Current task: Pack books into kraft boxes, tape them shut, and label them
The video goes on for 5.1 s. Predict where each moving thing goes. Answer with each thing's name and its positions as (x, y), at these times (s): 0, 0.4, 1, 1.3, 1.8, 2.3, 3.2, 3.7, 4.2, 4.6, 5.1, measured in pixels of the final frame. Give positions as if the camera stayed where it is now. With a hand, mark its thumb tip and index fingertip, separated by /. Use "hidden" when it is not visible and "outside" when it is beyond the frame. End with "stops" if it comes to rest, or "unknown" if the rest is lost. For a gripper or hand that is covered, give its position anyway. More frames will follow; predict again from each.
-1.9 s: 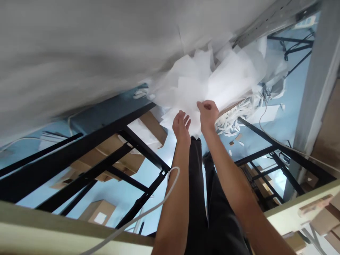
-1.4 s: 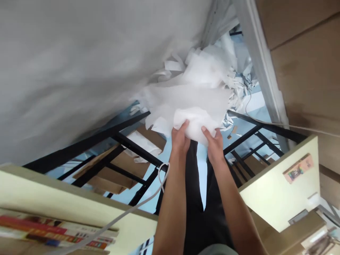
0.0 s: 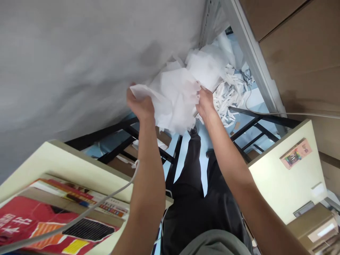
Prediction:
white foam wrapping sheet: (171, 98) (176, 96) (237, 126) (260, 145) (280, 178) (280, 183) (281, 180) (286, 182) stops
small pink book: (296, 154) (296, 154) (296, 154) (296, 154) (296, 154) (296, 154) (296, 154) (287, 146) (311, 164) (287, 181) (279, 176)
left hand: (150, 97)/(133, 84) (192, 110)/(177, 93) (202, 106)/(201, 108) (234, 127)/(227, 124) (265, 171)/(263, 159) (262, 175)/(262, 163) (282, 181)/(283, 167) (276, 151)/(275, 146) (317, 183)/(311, 183) (280, 182)/(270, 180) (266, 169)/(266, 164)
right hand: (192, 73)/(191, 82) (199, 78)/(200, 84) (274, 135)/(265, 137) (288, 172)/(283, 172) (294, 197)/(289, 197) (295, 196)/(288, 194) (277, 184)/(288, 180) (272, 165)/(276, 157) (277, 166)/(274, 161) (283, 186)/(277, 182) (276, 182)/(273, 177)

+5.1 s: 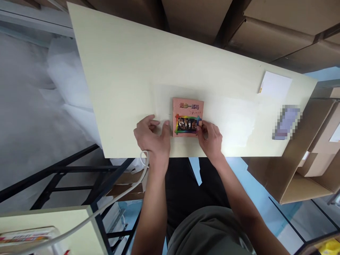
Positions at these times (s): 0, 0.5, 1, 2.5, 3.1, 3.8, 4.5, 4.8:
white foam wrapping sheet: (212, 117) (214, 118) (217, 120) (223, 112) (234, 111) (236, 111) (143, 80) (95, 59)
small pink book: (188, 118) (189, 118) (188, 118) (212, 117) (226, 113) (239, 112) (142, 82) (94, 64)
left hand: (165, 122)/(155, 117) (181, 124)/(183, 124) (179, 123)/(171, 122) (201, 123)/(194, 114) (229, 116)/(220, 117) (232, 121)/(224, 114) (136, 97)/(137, 91) (95, 85)/(93, 73)
right hand: (199, 127)/(198, 123) (198, 127)/(198, 116) (196, 127)/(194, 114) (223, 124)/(218, 115) (229, 122)/(224, 114) (246, 121)/(245, 117) (170, 102)/(171, 99) (134, 92)/(135, 86)

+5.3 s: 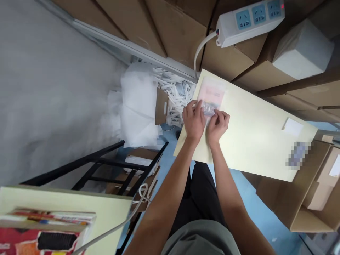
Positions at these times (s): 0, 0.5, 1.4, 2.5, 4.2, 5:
white foam wrapping sheet: (211, 98) (217, 102) stops
small pink book: (211, 99) (217, 103) stops
small kraft box: hidden hidden outside hidden (277, 169) (291, 161)
left hand: (201, 108)/(202, 100) (166, 185)/(156, 170) outside unknown
right hand: (217, 115)/(213, 109) (210, 164)/(208, 153) outside outside (304, 180)/(304, 165) (311, 169)/(303, 154)

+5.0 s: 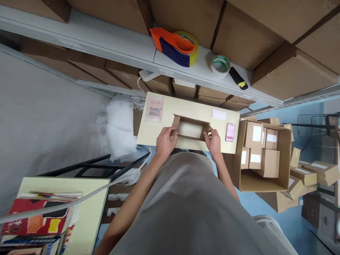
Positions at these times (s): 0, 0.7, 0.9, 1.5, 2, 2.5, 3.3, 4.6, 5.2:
orange and blue tape dispenser: (175, 47) (175, 47) (175, 47) (175, 47) (175, 47) (175, 47) (175, 47) (173, 43) (185, 98)
left hand: (175, 133)/(177, 131) (177, 138)/(180, 132) (183, 135)/(177, 123) (177, 122)/(172, 117) (179, 120)/(181, 122) (179, 131)/(182, 127) (183, 123)/(179, 121) (166, 77)/(168, 66) (177, 117)/(177, 113)
right hand: (205, 132)/(206, 127) (205, 122)/(206, 118) (204, 124)/(202, 125) (203, 127)/(207, 124) (206, 124)/(197, 127) (206, 132)/(200, 132) (206, 126)/(204, 127) (175, 61)/(175, 45) (179, 110)/(183, 104)

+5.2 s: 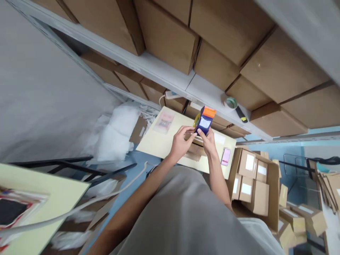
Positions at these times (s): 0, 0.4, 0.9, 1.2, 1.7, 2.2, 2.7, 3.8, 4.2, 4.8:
orange and blue tape dispenser: (204, 120) (204, 135) (200, 145) (201, 148) (197, 152) (194, 158) (205, 159) (200, 145) (198, 146) (206, 149)
left hand: (195, 133)/(194, 130) (197, 146)/(198, 143) (196, 139)/(196, 135) (199, 146)/(199, 143) (197, 145)/(195, 145) (193, 150)/(189, 150) (188, 144)/(184, 144) (182, 139)/(181, 139) (184, 140)/(181, 140) (185, 142)/(183, 142)
right hand: (198, 128)/(199, 124) (200, 141)/(197, 138) (196, 154)/(195, 146) (195, 158)/(196, 153) (195, 163)/(198, 161) (192, 163)/(194, 163) (204, 162)/(208, 166) (196, 145)/(205, 150) (194, 146)/(204, 150) (200, 152)/(207, 153)

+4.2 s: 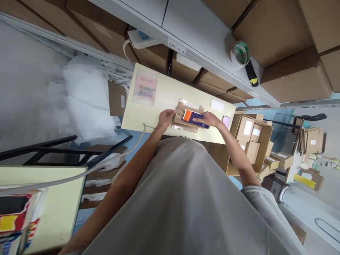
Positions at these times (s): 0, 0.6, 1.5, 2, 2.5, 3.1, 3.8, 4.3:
small kraft box: (188, 117) (188, 117) (198, 121) (197, 122) (197, 121) (195, 115) (182, 117) (180, 114)
orange and blue tape dispenser: (195, 119) (204, 122) (214, 126) stops
left hand: (176, 112)/(173, 111) (178, 114)/(176, 114) (175, 115)/(173, 114) (174, 116)/(173, 114) (181, 118)/(178, 114) (173, 116)/(175, 110) (165, 109)/(166, 102) unknown
right hand: (190, 120)/(202, 123) (198, 125)/(205, 125) (210, 127)/(215, 127) (209, 125)/(211, 125) unknown

